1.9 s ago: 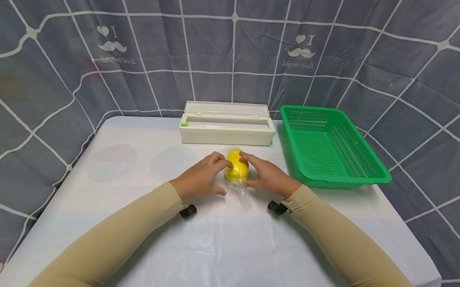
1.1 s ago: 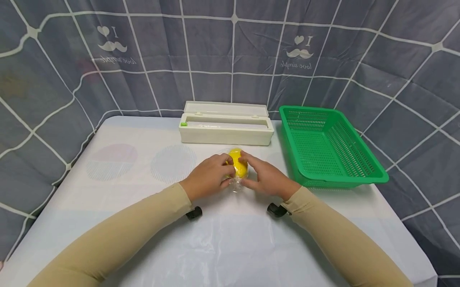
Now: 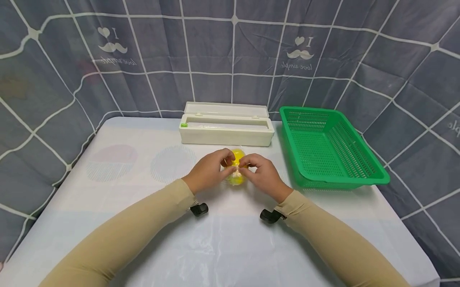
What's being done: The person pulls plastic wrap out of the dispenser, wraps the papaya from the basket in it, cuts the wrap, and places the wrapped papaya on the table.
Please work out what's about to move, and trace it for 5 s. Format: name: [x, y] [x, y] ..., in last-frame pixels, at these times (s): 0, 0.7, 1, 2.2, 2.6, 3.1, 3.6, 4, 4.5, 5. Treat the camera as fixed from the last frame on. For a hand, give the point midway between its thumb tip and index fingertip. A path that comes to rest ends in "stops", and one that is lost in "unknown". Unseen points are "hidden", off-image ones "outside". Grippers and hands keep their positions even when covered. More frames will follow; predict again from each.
yellow papaya in plastic wrap: [236, 167] [236, 167] [236, 167] [236, 168] [236, 176] [239, 178] [242, 179] [238, 178] [238, 173] [239, 171]
left hand: [232, 167] [230, 177] [228, 177] [233, 171] [231, 173] [233, 175] [225, 166] [229, 168] [230, 189] [230, 183]
right hand: [237, 168] [238, 171] [236, 167] [241, 156] [240, 162] [242, 166] [243, 175] [240, 170] [241, 165] [235, 188]

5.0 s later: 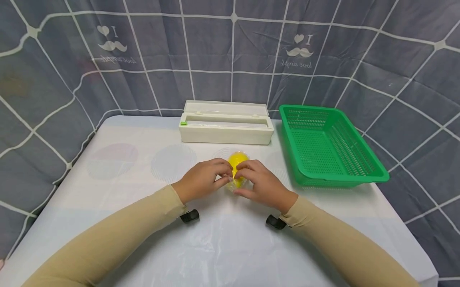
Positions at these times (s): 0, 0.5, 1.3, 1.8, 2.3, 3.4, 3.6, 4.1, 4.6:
left hand: [229, 181] [231, 183] [233, 178] [231, 170] [232, 168] [230, 167] stops
right hand: [234, 186] [235, 178] [235, 174] [235, 179] [233, 169] [231, 166] [232, 166] [233, 166] [237, 165]

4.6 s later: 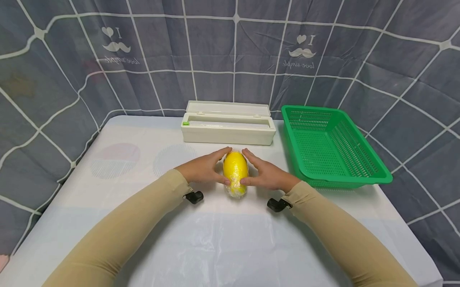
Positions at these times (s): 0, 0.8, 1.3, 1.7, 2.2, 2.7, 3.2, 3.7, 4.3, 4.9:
yellow papaya in plastic wrap: [236, 173] [228, 173] stops
left hand: [230, 166] [222, 166] stops
right hand: [238, 165] [235, 167] [231, 168] [229, 170] [229, 170] [231, 169] stops

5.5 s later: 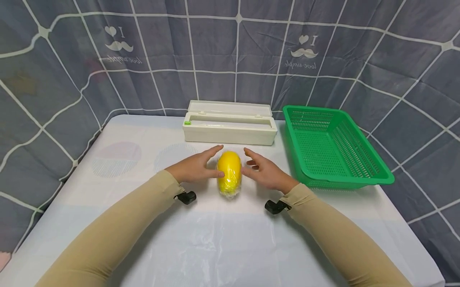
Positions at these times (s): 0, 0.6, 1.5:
left hand: [222, 159] [211, 163] unknown
right hand: [240, 158] [238, 157] [228, 169]

